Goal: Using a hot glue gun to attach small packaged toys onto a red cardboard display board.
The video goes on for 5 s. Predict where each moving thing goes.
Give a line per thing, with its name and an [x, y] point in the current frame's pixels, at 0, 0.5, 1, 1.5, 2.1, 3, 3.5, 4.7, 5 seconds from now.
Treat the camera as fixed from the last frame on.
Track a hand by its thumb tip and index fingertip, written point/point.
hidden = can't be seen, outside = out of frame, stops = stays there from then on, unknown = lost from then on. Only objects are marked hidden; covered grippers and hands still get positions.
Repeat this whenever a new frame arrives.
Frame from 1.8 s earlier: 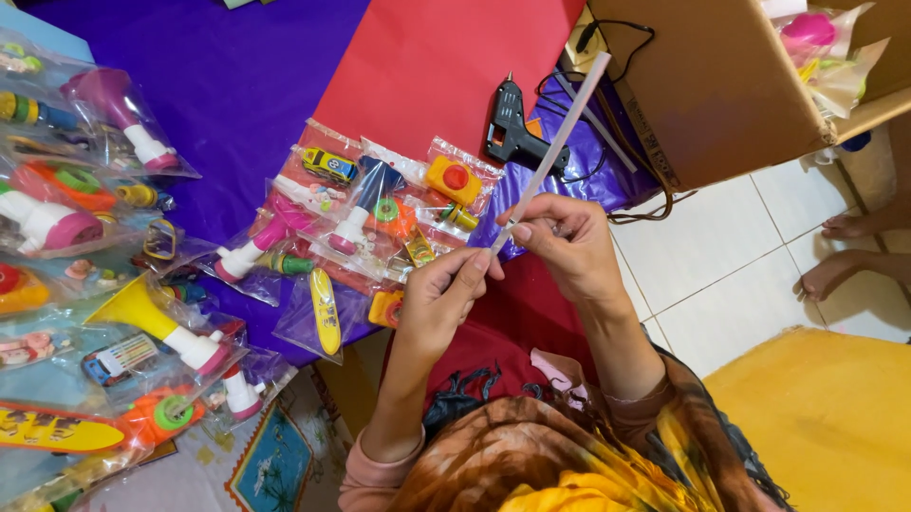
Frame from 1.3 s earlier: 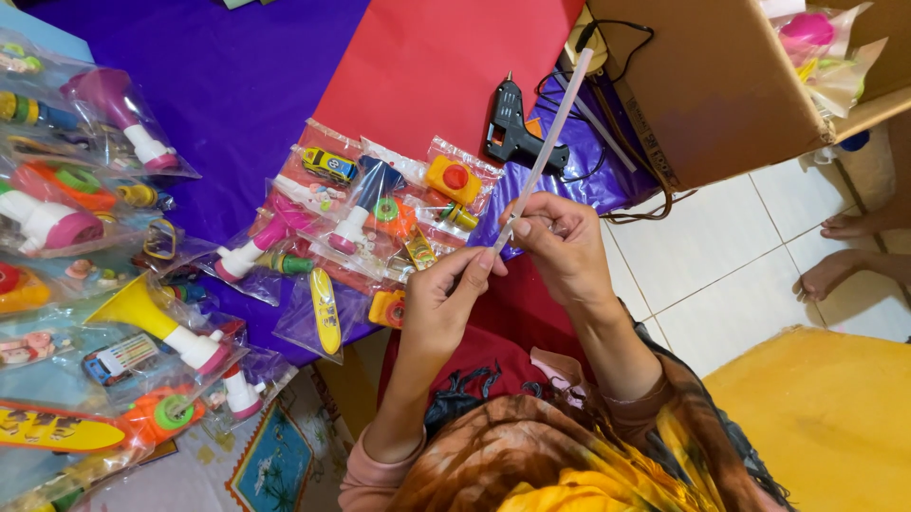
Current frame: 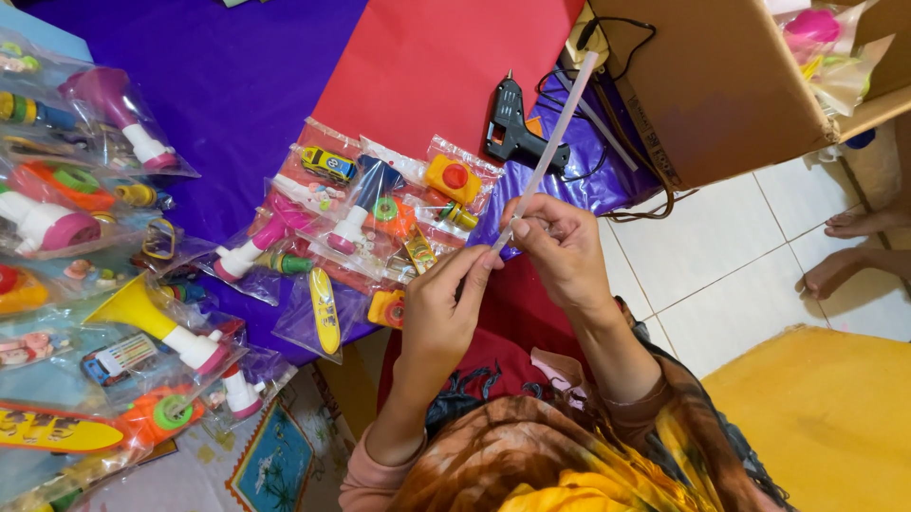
long translucent glue stick: [551, 149] [532, 148] [515, 194] [498, 214] [476, 238] [475, 241] [476, 240] [448, 138] [440, 134]
small glue stick stub: hidden hidden hidden hidden [458, 244] [457, 246] [463, 243] [499, 231] [485, 229]
left hand: [489, 257]/[505, 259] [463, 245]/[472, 237] [473, 252]/[465, 247] [466, 253]/[453, 255] [459, 252]/[452, 246] [454, 252]/[455, 243] [465, 250]/[458, 243] [492, 239]/[490, 233] [480, 227]/[484, 227]
right hand: [509, 222]/[502, 215] [527, 207]/[523, 180] [506, 214]/[499, 219] [485, 226]/[488, 227] [486, 231]/[480, 224] [489, 236]/[486, 239] [489, 233]/[486, 230] [496, 232]/[495, 226] [509, 221]/[486, 226]

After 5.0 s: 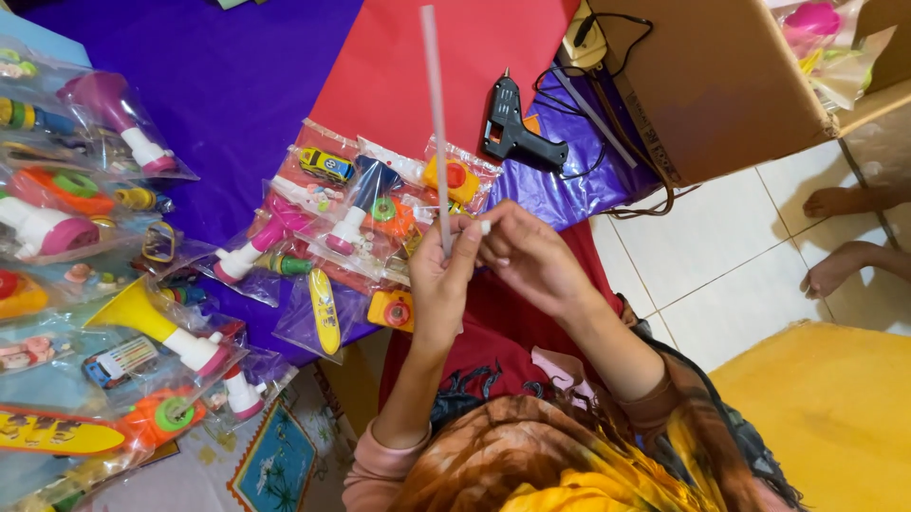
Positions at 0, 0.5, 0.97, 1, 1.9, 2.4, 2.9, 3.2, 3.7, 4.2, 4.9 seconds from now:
long translucent glue stick: [438, 131] [532, 160] [498, 142] [508, 144] [468, 129] [445, 105] [315, 287] [348, 294] [386, 330] [400, 320] [385, 293]
black hot glue gun: [510, 127] [510, 127] [510, 127] [510, 127] [510, 127] [507, 114] [546, 112] [558, 133] [558, 131] [552, 130] [549, 135]
small glue stick stub: [484, 226] [496, 222] [519, 222] [531, 212] [580, 170] [608, 146] stops
left hand: [480, 225]/[483, 224] [488, 228]/[481, 240] [502, 243]/[516, 230] [504, 244]/[519, 228] [486, 216]/[501, 208] [451, 209]/[458, 196] [389, 259]/[366, 256] [386, 263]/[366, 270] [438, 279]/[408, 289] [437, 269]/[412, 283] [423, 247]/[410, 266]
right hand: [508, 218]/[486, 223] [495, 231]/[487, 211] [527, 217]/[525, 214] [537, 207]/[535, 209] [624, 129]/[613, 103] [515, 158]/[525, 101] [533, 153]/[550, 105] [532, 149]/[561, 121] [523, 176]/[553, 119] [528, 177]/[557, 116] [516, 185]/[561, 117]

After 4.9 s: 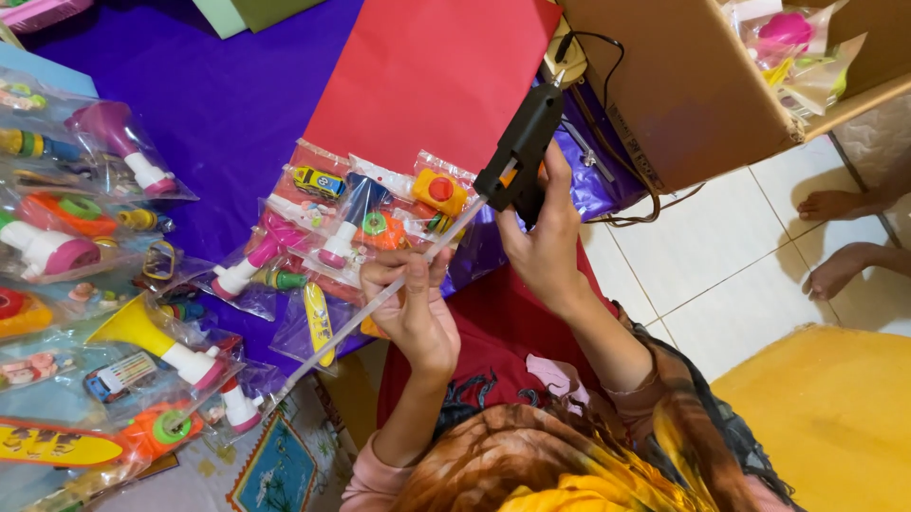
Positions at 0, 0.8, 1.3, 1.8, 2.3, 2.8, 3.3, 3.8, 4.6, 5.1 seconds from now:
long translucent glue stick: [376, 302] [419, 339] [425, 334] [498, 321] [458, 306] [446, 314] [458, 296] [449, 305] [542, 302] [606, 293]
black hot glue gun: [522, 149] [498, 154] [490, 152] [481, 147] [501, 137] [494, 139] [494, 137] [498, 137] [482, 144] [478, 155]
left hand: [412, 257]/[401, 275] [456, 269]/[431, 291] [461, 262]/[437, 278] [512, 230]/[491, 223] [497, 227]/[501, 217] [486, 232]/[489, 219] [492, 223]/[471, 195] [479, 224]/[477, 208] [528, 225]/[521, 218] [534, 200]/[542, 190]
right hand: [502, 197]/[540, 132] [488, 207]/[515, 142] [482, 204]/[499, 145] [476, 194]/[487, 150] [501, 184]/[511, 136] [496, 185]/[506, 137] [492, 177]/[503, 136] [498, 177]/[513, 132] [490, 190]/[509, 154] [483, 192]/[513, 160]

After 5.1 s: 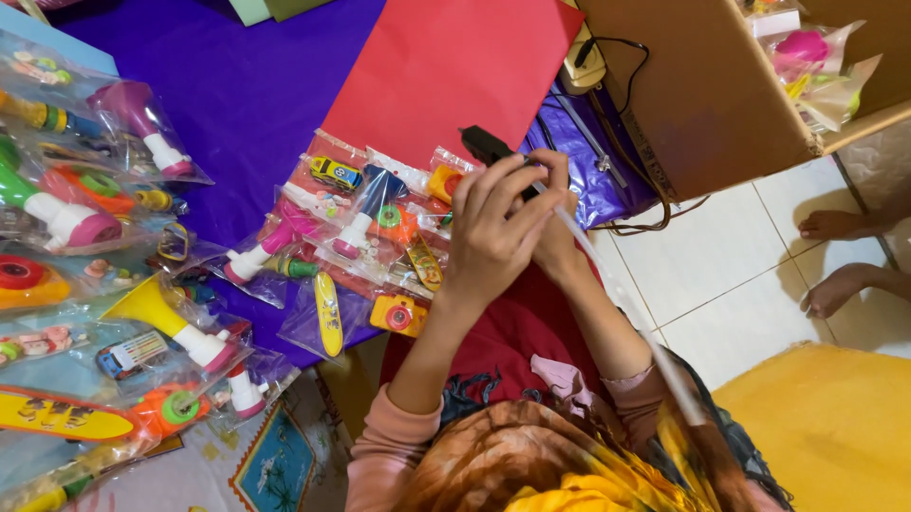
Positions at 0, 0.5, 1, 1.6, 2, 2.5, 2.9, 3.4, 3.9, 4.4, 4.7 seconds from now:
long translucent glue stick: [619, 296] [693, 214] [716, 155] [714, 153] [698, 189] [631, 172] [616, 186] [619, 187] [628, 197] [632, 201] [625, 194]
black hot glue gun: [498, 154] [508, 172] [524, 179] [512, 156] [528, 150] [539, 143] [517, 116] [513, 126] [530, 142] [543, 144] [534, 144]
left hand: [552, 200]/[560, 191] [533, 172]/[544, 159] [533, 162]/[541, 149] [409, 161]/[419, 140] [417, 179]/[419, 159] [435, 177]/[431, 161] [439, 174]/[433, 158] [440, 177]/[431, 163] [447, 172]/[441, 161] [455, 174]/[449, 164] [492, 186]/[488, 179]
right hand: [499, 191]/[530, 161] [497, 184]/[517, 159] [557, 159]/[546, 148] [566, 145]/[564, 138] [563, 142]/[582, 130] [573, 144]/[569, 138] [534, 122]/[529, 126] [532, 130]/[533, 140] [557, 145]/[549, 158] [573, 155]/[563, 166] [565, 154]/[550, 163]

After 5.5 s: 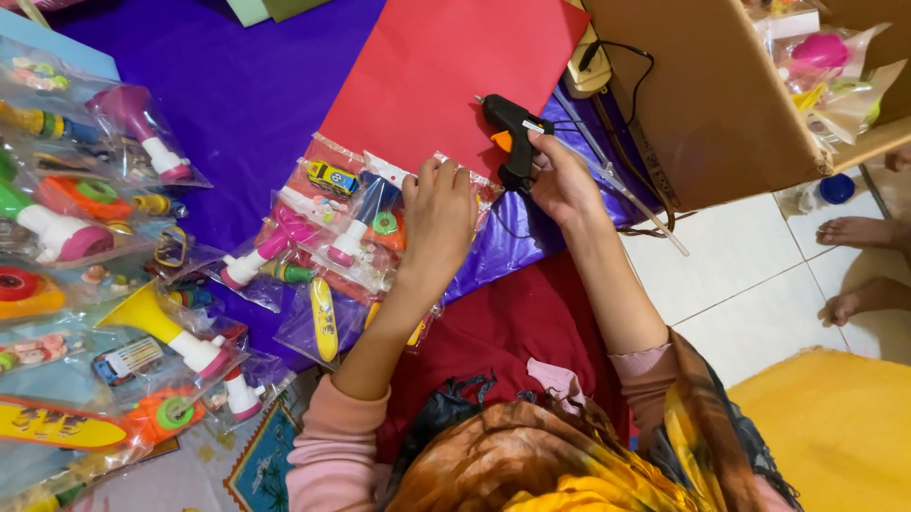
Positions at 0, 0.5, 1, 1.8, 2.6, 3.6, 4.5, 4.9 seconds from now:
long translucent glue stick: [626, 193] [633, 189] [627, 196] [562, 260] stops
black hot glue gun: [517, 128] [515, 130] [506, 138] [497, 148] stops
clear packet with small dark toy: hidden hidden hidden hidden hidden hidden [453, 74] [428, 77]
left hand: [476, 187]/[467, 175] [484, 200]/[482, 182] [389, 157]/[398, 135] [256, 237]/[266, 212] [284, 308]/[281, 302] [319, 291]/[334, 277] [307, 284]/[312, 273] [299, 282]/[302, 273]
right hand: [535, 131]/[534, 142] [535, 135]/[534, 147] [524, 156]/[523, 181] [531, 188]/[526, 189] [413, 253]/[430, 264] [534, 173]/[526, 192] [553, 65]/[545, 66] [460, 91]/[458, 95]

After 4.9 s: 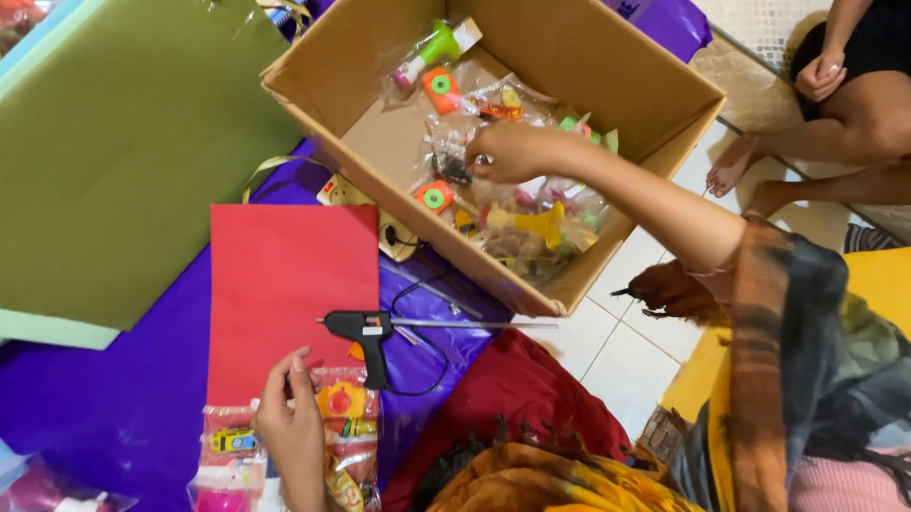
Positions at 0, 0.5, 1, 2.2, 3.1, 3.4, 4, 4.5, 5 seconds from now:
long translucent glue stick: [474, 324] [474, 324] [474, 324] [474, 324] [474, 324] [474, 324] [474, 324] [657, 252] [651, 247]
black hot glue gun: [363, 331] [363, 331] [363, 331] [363, 331] [363, 331] [363, 331] [363, 331] [568, 187] [558, 188]
clear packet with small dark toy: [451, 159] [476, 140] [553, 69] [455, 225] [467, 244] [481, 257] [487, 255] [471, 247] [455, 197]
left hand: [300, 366]/[304, 353] [272, 316]/[279, 304] [328, 278]/[333, 264] [417, 191]/[438, 203] [433, 215]/[450, 224] [459, 215]/[473, 229] [467, 220]/[482, 230] [449, 215]/[465, 223] [436, 161]/[442, 167]
right hand: [480, 170]/[476, 169] [486, 163]/[495, 156] [614, 84]/[586, 59] [564, 231]/[564, 219] [600, 222]/[609, 200] [611, 224]/[613, 217] [599, 218]/[599, 178] [532, 206]/[569, 169] [538, 209]/[565, 170]

